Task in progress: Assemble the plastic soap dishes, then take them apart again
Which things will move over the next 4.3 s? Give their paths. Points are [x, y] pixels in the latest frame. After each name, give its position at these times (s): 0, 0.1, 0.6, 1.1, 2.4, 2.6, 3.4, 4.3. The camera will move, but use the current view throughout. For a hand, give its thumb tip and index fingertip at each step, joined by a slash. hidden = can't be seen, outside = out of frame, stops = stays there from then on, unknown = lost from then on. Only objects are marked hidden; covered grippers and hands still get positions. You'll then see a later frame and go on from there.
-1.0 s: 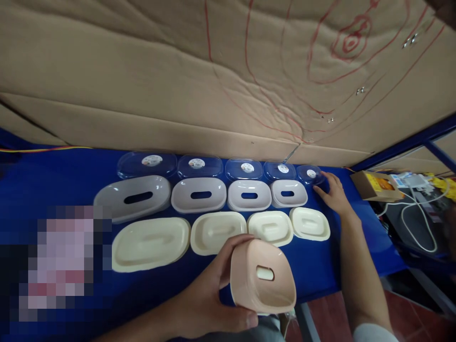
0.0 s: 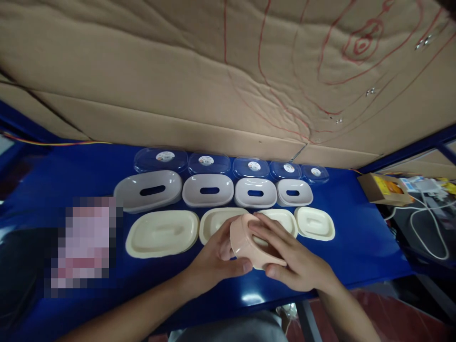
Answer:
peach slotted soap dish tray: [255, 242] [257, 241] [347, 197] [330, 198] stops
cream soap dish base: [259, 244] [261, 243] [261, 252] [266, 273] [362, 232] [347, 225] [347, 221] [349, 224]
left hand: [251, 264]/[251, 218] [251, 264]/[252, 218] [245, 264]/[253, 220] [249, 300]/[264, 237] [263, 302]/[272, 263] [264, 276]/[268, 261] [263, 273]/[266, 265] [166, 194]/[172, 174]
right hand: [264, 276]/[253, 226] [266, 276]/[254, 225] [331, 216]/[347, 189] [327, 209]/[326, 195] [353, 241]/[366, 225] [345, 239]/[341, 226] [327, 227]/[335, 217] [316, 245]/[326, 224]

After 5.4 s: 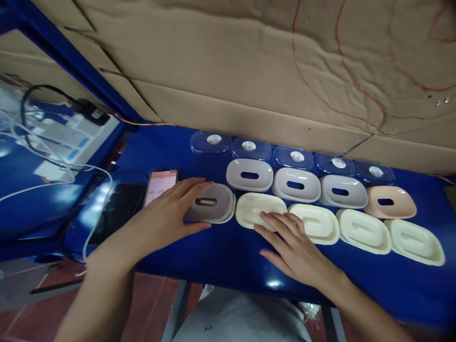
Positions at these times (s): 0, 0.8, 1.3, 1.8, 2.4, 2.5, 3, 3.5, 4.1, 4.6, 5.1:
clear soap dish lid: [211, 143] [217, 142] [204, 144] [211, 202] [212, 203] [212, 203] [200, 140] [207, 143] [199, 141] stops
grey slotted soap dish tray: [210, 202] [213, 209] [213, 209] [213, 209] [214, 210] [214, 210] [202, 146] [207, 149] [199, 146] stops
grey slotted soap dish tray: [249, 175] [249, 175] [249, 175] [249, 175] [249, 175] [249, 175] [249, 175] [249, 175] [248, 178] [256, 213] [253, 214]
cream soap dish base: [225, 215] [225, 215] [225, 215] [225, 215] [215, 214] [215, 214] [202, 148] [208, 152] [200, 147] stops
left hand: [213, 220]/[215, 183] [214, 155]/[214, 134] [210, 163]/[202, 136] [210, 223]/[215, 187] [211, 223]/[214, 185] [210, 227]/[214, 188] [207, 160]/[193, 126] [224, 169]/[220, 135] [244, 194]/[243, 171] [241, 233]/[255, 195] [242, 238]/[256, 194]
right hand: [264, 247]/[254, 227] [263, 249]/[253, 228] [264, 247]/[254, 227] [264, 245]/[254, 226] [265, 246]/[254, 228] [264, 247]/[253, 229] [265, 245]/[256, 228] [263, 247]/[253, 231] [283, 224]/[276, 215] [291, 216]/[284, 210] [279, 221]/[275, 211]

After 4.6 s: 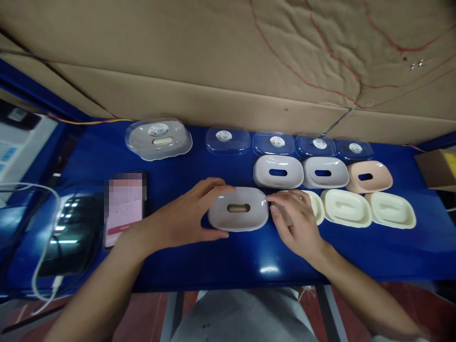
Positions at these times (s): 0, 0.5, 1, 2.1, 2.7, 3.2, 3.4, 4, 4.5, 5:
clear soap dish lid: [228, 141] [228, 141] [234, 142] [240, 207] [243, 205] [234, 186] [228, 159] [212, 136] [209, 133] [209, 133]
grey slotted soap dish tray: [239, 208] [236, 209] [237, 208] [237, 208] [242, 208] [234, 190] [228, 163] [212, 140] stops
cream soap dish base: [239, 210] [239, 210] [239, 210] [239, 210] [244, 212] [236, 193] [228, 165] [214, 142] [212, 139] [212, 139]
cream soap dish base: [315, 206] [315, 206] [315, 206] [315, 206] [315, 206] [315, 206] [315, 206] [305, 208] [269, 219] [259, 208]
left hand: [224, 232]/[235, 190] [226, 237]/[236, 188] [230, 157]/[229, 134] [238, 230]/[244, 195] [243, 228]/[246, 197] [239, 208]/[239, 180] [233, 175]/[228, 149] [234, 159]/[229, 135] [268, 244]/[274, 203] [247, 225]/[258, 191]
right hand: [274, 207]/[266, 202] [263, 213]/[258, 204] [256, 240]/[247, 238] [299, 258]/[295, 273] [298, 257]/[292, 270] [295, 252]/[287, 263] [286, 241]/[277, 245] [277, 208]/[273, 191] [273, 218]/[268, 220] [285, 190]/[277, 182]

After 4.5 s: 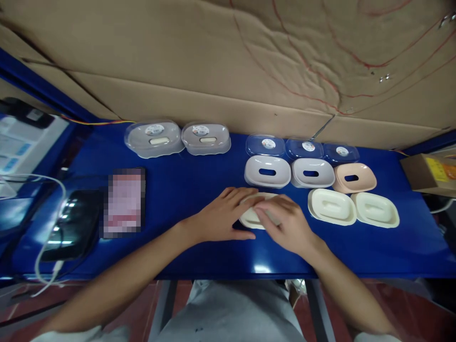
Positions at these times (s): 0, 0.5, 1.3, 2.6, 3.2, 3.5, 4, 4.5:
clear soap dish lid: [266, 145] [266, 145] [266, 145] [266, 145] [264, 146] [263, 160] [259, 179] [243, 187]
grey slotted soap dish tray: [268, 172] [268, 170] [247, 187] [248, 191] [246, 194] [242, 199] [243, 188] [240, 189]
cream soap dish base: [256, 213] [248, 204] [244, 202] [247, 192] [245, 194] [241, 199] [243, 189] [239, 189]
left hand: [255, 237]/[263, 199] [237, 220]/[248, 188] [239, 213]/[240, 163] [239, 213]/[245, 174] [234, 211]/[242, 177] [229, 219]/[240, 184] [233, 209]/[233, 164] [233, 208]/[235, 166]
right hand: [259, 211]/[254, 213] [273, 188]/[266, 180] [257, 205]/[246, 199] [251, 210]/[245, 206] [268, 171]/[264, 151] [260, 177]/[265, 153] [259, 197]/[259, 170] [247, 206]/[240, 183]

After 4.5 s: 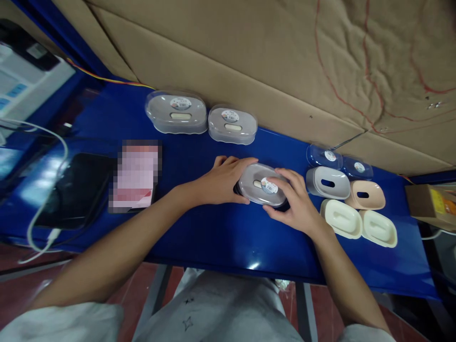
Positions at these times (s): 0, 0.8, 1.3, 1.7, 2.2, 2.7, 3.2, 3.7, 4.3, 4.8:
clear soap dish lid: [264, 184] [275, 146] [278, 139] stops
clear soap dish lid: [325, 157] [325, 157] [325, 157] [325, 157] [325, 157] [325, 157] [325, 157] [325, 157] [324, 157] [311, 176]
grey slotted soap dish tray: [261, 186] [274, 149] [277, 143] stops
grey slotted soap dish tray: [328, 183] [328, 183] [328, 183] [328, 183] [326, 183] [309, 177] [283, 192] [272, 193] [271, 194] [272, 200]
cream soap dish base: [259, 186] [274, 150] [276, 143] stops
cream soap dish base: [342, 219] [342, 219] [342, 216] [348, 220] [268, 208] [266, 199] [254, 192] [271, 194] [270, 194] [272, 200]
left hand: [248, 203]/[257, 162] [251, 191]/[264, 161] [251, 190]/[265, 170] [262, 206]/[278, 193] [260, 224]/[271, 206] [245, 210]/[263, 184] [253, 209]/[266, 165] [253, 212]/[270, 169] [256, 210]/[268, 173] [256, 214]/[269, 176]
right hand: [266, 205]/[266, 180] [279, 164]/[282, 142] [333, 218]/[328, 205] [319, 225]/[323, 209] [316, 199]/[326, 174] [308, 197]/[318, 169] [285, 214]/[289, 185] [274, 214]/[278, 182] [310, 177]/[319, 157] [304, 190]/[319, 162]

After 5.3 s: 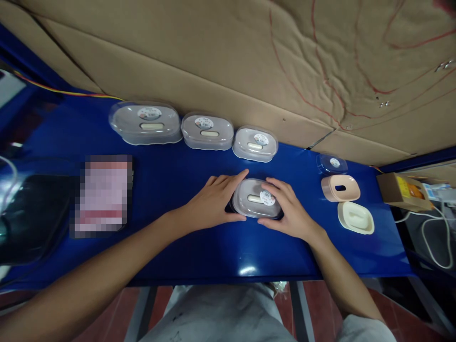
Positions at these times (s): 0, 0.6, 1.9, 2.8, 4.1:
clear soap dish lid: [258, 197] [264, 193] [297, 153] stops
grey slotted soap dish tray: [256, 199] [263, 195] [296, 156] stops
peach slotted soap dish tray: [341, 188] [341, 188] [341, 188] [322, 191] [263, 203]
cream soap dish base: [255, 199] [262, 195] [295, 156] stops
cream soap dish base: [356, 218] [356, 218] hidden [294, 206] [263, 204]
left hand: [244, 217]/[249, 172] [243, 212]/[251, 173] [239, 205]/[254, 187] [240, 206]/[253, 194] [242, 214]/[253, 197]
right hand: [258, 221]/[260, 185] [266, 214]/[267, 180] unknown

